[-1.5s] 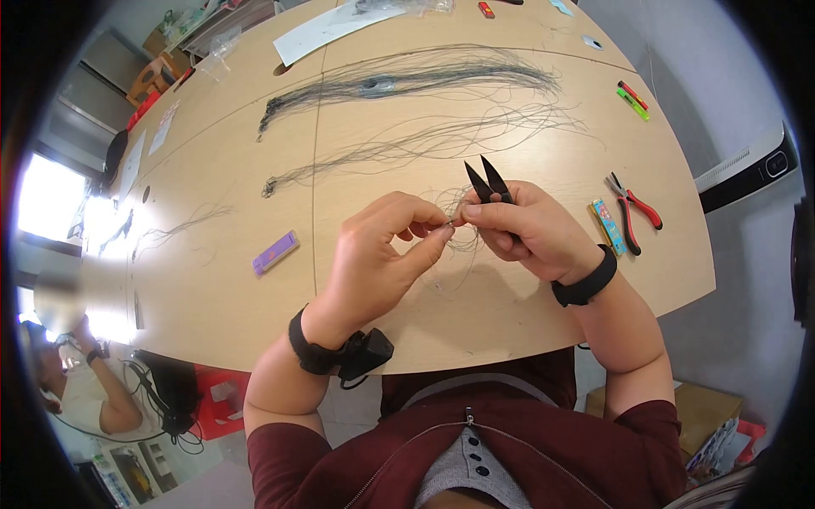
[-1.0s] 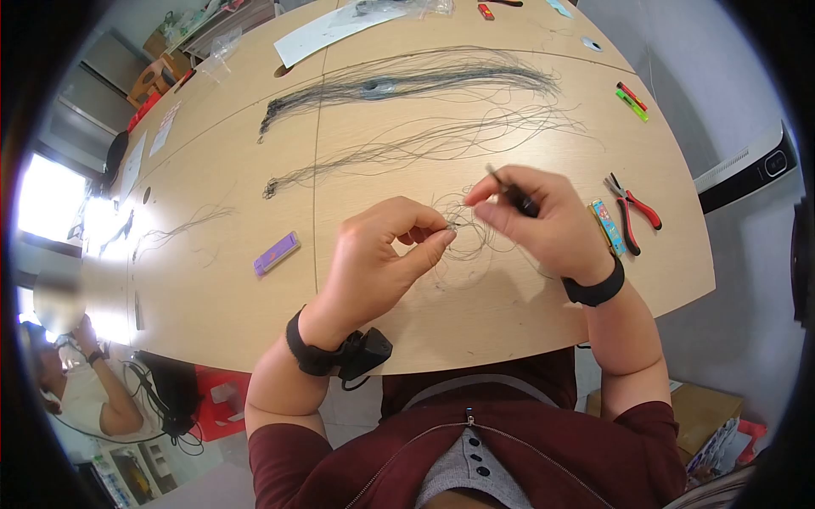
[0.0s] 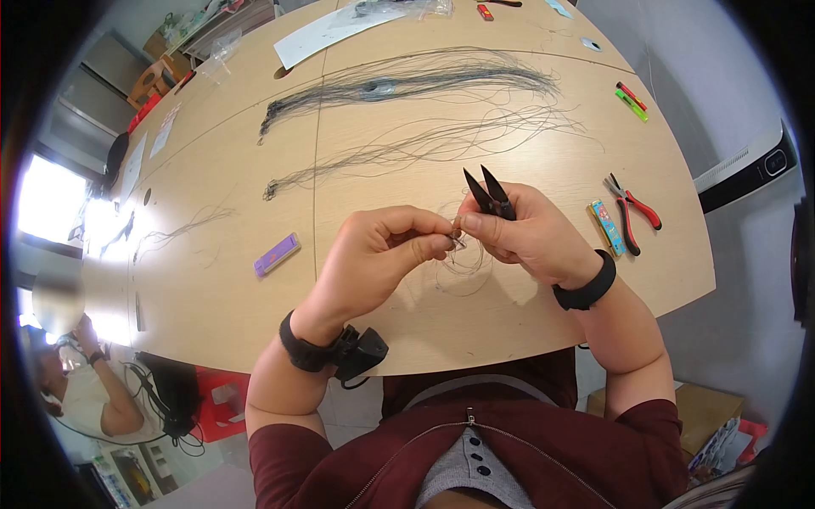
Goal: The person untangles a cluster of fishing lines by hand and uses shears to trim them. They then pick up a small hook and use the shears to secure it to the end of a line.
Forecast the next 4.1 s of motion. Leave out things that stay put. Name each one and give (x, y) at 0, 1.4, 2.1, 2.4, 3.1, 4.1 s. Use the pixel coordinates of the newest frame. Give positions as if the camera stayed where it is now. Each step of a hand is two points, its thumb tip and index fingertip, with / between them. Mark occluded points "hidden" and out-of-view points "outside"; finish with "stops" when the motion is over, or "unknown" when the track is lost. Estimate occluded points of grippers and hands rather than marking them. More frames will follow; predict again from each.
black thread shears: (494, 204) (494, 196) (487, 209) (497, 198) (462, 227) (466, 228)
tangled cluster of fishing lines: (462, 253) (440, 263) stops
fishing line with hook: (456, 233) (450, 220) (449, 229) (449, 219) (426, 215) (428, 217)
left hand: (443, 241)/(450, 229) (437, 235)/(435, 224) (445, 235)/(443, 227) (438, 229)/(440, 224) (417, 217)/(420, 208) (425, 226)/(423, 217)
right hand: (465, 221)/(464, 227) (465, 205)/(459, 211) (452, 223)/(448, 222) (464, 211)/(455, 213) (441, 248)/(436, 216) (447, 245)/(446, 224)

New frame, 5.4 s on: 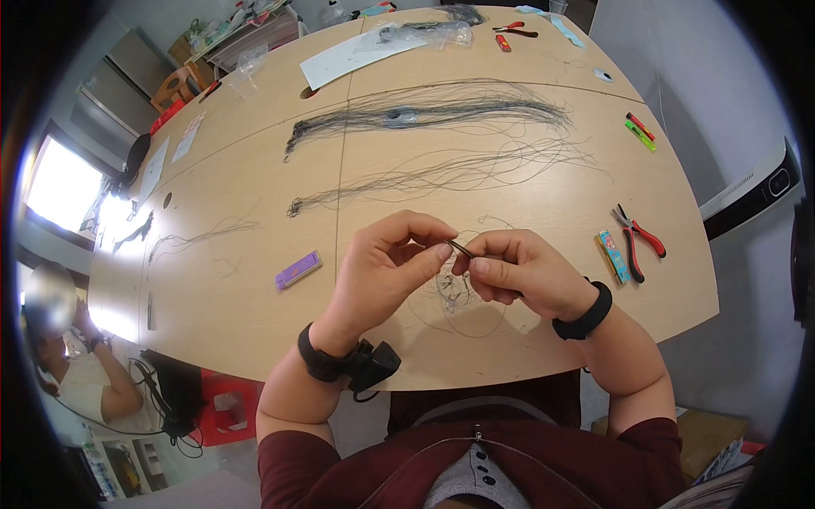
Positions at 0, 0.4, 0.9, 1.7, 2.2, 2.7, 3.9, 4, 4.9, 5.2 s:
black thread shears: (479, 261) (482, 264) (485, 268) (480, 257) (479, 260) (481, 263) (478, 263) (478, 263) (503, 207) (498, 229)
left hand: (448, 253)/(450, 234) (443, 251)/(445, 240) (443, 255)/(442, 250) stops
right hand: (474, 260)/(460, 273) (479, 260)/(462, 278) (481, 254)/(461, 282) (488, 236)/(467, 268) (486, 239)/(466, 270) (485, 244)/(472, 275) (484, 244)/(472, 275) (484, 244)/(471, 275) (507, 212)/(484, 226) (474, 250)/(469, 251)

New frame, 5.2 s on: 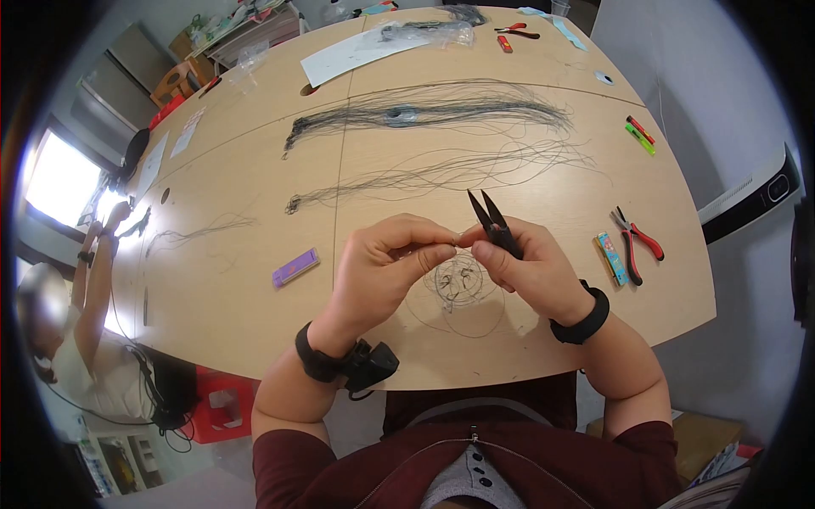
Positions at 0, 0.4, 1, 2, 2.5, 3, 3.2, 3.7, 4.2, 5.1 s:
black thread shears: (498, 229) (509, 224) (513, 217) (578, 173) (642, 199) (687, 164) (671, 174) (589, 174) (522, 253) (520, 229)
tangled cluster of fishing lines: (458, 282) (458, 282) (458, 282) (458, 282) (458, 282) (458, 282) (458, 282) (458, 282) (458, 282) (504, 281)
fishing line with hook: (458, 244) (466, 245) (470, 236) (418, 162) (433, 170) (453, 168) (451, 169) hidden hidden hidden
left hand: (447, 254)/(452, 241) (452, 253)/(451, 235) (458, 252)/(456, 227) (281, 157)/(285, 150) (258, 161)/(258, 157) (287, 189)/(286, 188) (287, 198)/(287, 198) (291, 187)/(292, 174) (470, 321)/(487, 292) (468, 312)/(475, 298)
right hand: (473, 250)/(468, 251) (481, 247)/(477, 250) (485, 236)/(480, 240) (566, 179)/(542, 176) (636, 207)/(614, 214) (694, 156)/(692, 138) (679, 150)/(670, 130) (569, 185)/(555, 179) (526, 278)/(526, 258) (510, 240)/(516, 239)

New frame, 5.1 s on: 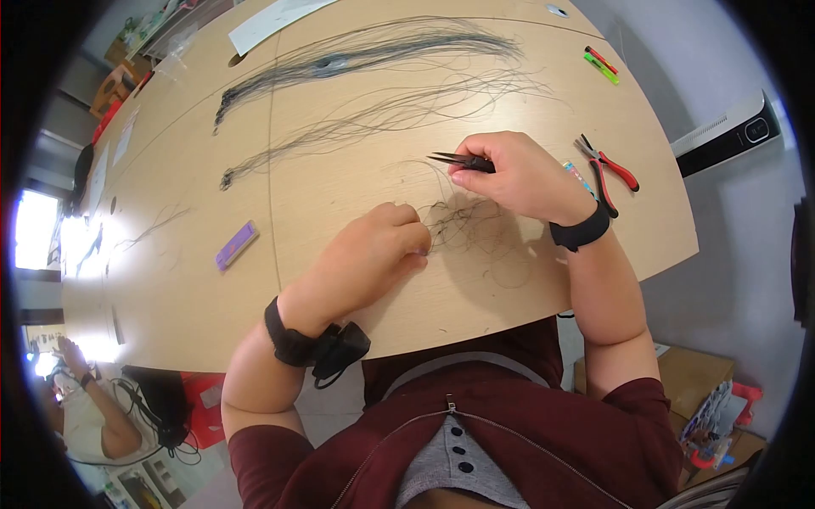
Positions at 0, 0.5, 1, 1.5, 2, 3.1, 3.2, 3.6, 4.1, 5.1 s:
black thread shears: (470, 163) (472, 162) (449, 179) (465, 152) (456, 158) (450, 165) (455, 162) (491, 143) (457, 175) (431, 187)
tangled cluster of fishing lines: (458, 224) (434, 224) (416, 218) (426, 222) (416, 234) stops
fishing line with hook: hidden hidden hidden (419, 197) (414, 205) (418, 207) (413, 202) (396, 197) (411, 208) (382, 185)
left hand: (422, 264)/(427, 247) (407, 200)/(406, 211) (383, 176)/(394, 189) (403, 204)/(394, 185) (408, 217)/(404, 197) (403, 219)/(403, 205) (397, 214)/(395, 197) (383, 201)/(382, 184) (401, 213)/(399, 200) (368, 193)/(363, 180)
right hand: (459, 176)/(467, 174) (440, 187)/(439, 179) (422, 214)/(422, 200) (437, 187)/(426, 179) (429, 187)/(419, 185) (427, 192)/(418, 193) (427, 191)/(421, 191) (447, 157)/(448, 143) (420, 203)/(422, 199) (424, 199)/(407, 189)

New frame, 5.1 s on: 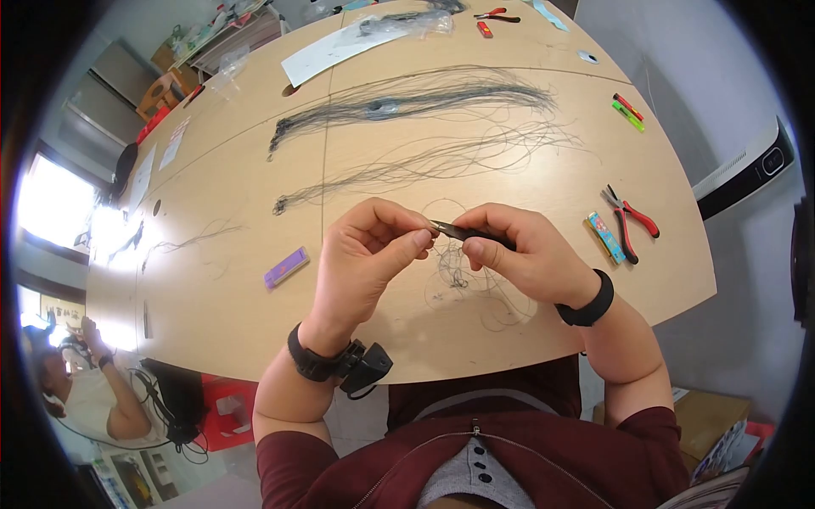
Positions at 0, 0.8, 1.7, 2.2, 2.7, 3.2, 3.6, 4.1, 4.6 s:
black thread shears: (474, 235) (474, 237) (469, 243) (469, 242) (467, 244) (481, 231) (494, 216) (510, 203) (550, 236)
fishing line with hook: (434, 232) (437, 233) (428, 234) (427, 234) (428, 237) (446, 241) (454, 247) (438, 236) (416, 207)
left hand: (422, 237)/(419, 225) (427, 240)/(417, 225) (425, 244)/(401, 211) (426, 243)/(399, 211) (427, 242)/(398, 213) (433, 249)/(432, 235) (442, 255)/(440, 244) (425, 244)/(421, 230) (321, 172)/(319, 166)
right hand: (468, 246)/(453, 236) (469, 246)/(455, 243) (458, 255)/(450, 242) (459, 254)/(450, 245) (460, 252)/(450, 245) (456, 250)/(453, 234) (466, 230)/(468, 229) (479, 216)/(462, 205) (525, 260)/(507, 271)

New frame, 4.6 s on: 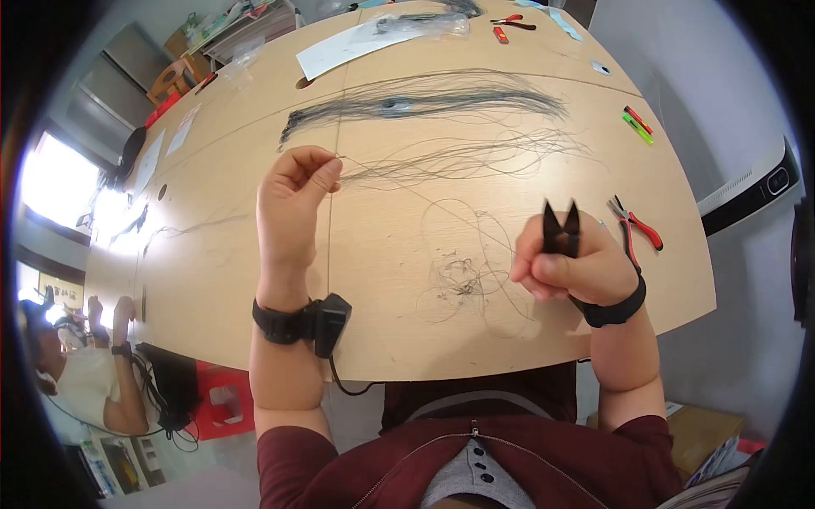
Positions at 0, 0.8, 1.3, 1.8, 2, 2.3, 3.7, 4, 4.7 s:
black thread shears: (562, 239) (645, 170) (535, 195) (509, 232) (508, 233) (518, 221) (528, 218) (514, 230) (531, 212)
tangled cluster of fishing lines: (463, 276) (463, 276) (463, 276) (463, 276) (501, 286) (489, 267) (476, 261) (474, 266) (464, 265)
fishing line with hook: (430, 204) (451, 164) hidden hidden hidden hidden hidden hidden hidden
fishing line with hook: hidden hidden hidden hidden hidden hidden hidden (470, 248) (490, 228)
left hand: (336, 164)/(333, 158) (285, 190)/(285, 190) (424, 240)/(429, 228) (462, 300)/(468, 287) (462, 297)/(465, 287) (459, 266)/(457, 261) (454, 250)/(456, 256) (457, 252)/(459, 258) (427, 239)/(440, 232)
right hand: (536, 261)/(518, 272) (650, 137)/(640, 125) (518, 203)/(507, 201) (498, 245)/(491, 240) (497, 246)/(491, 241) (497, 240)/(489, 235) (492, 235)/(492, 232) (484, 247)/(484, 240) (505, 226)/(504, 224)

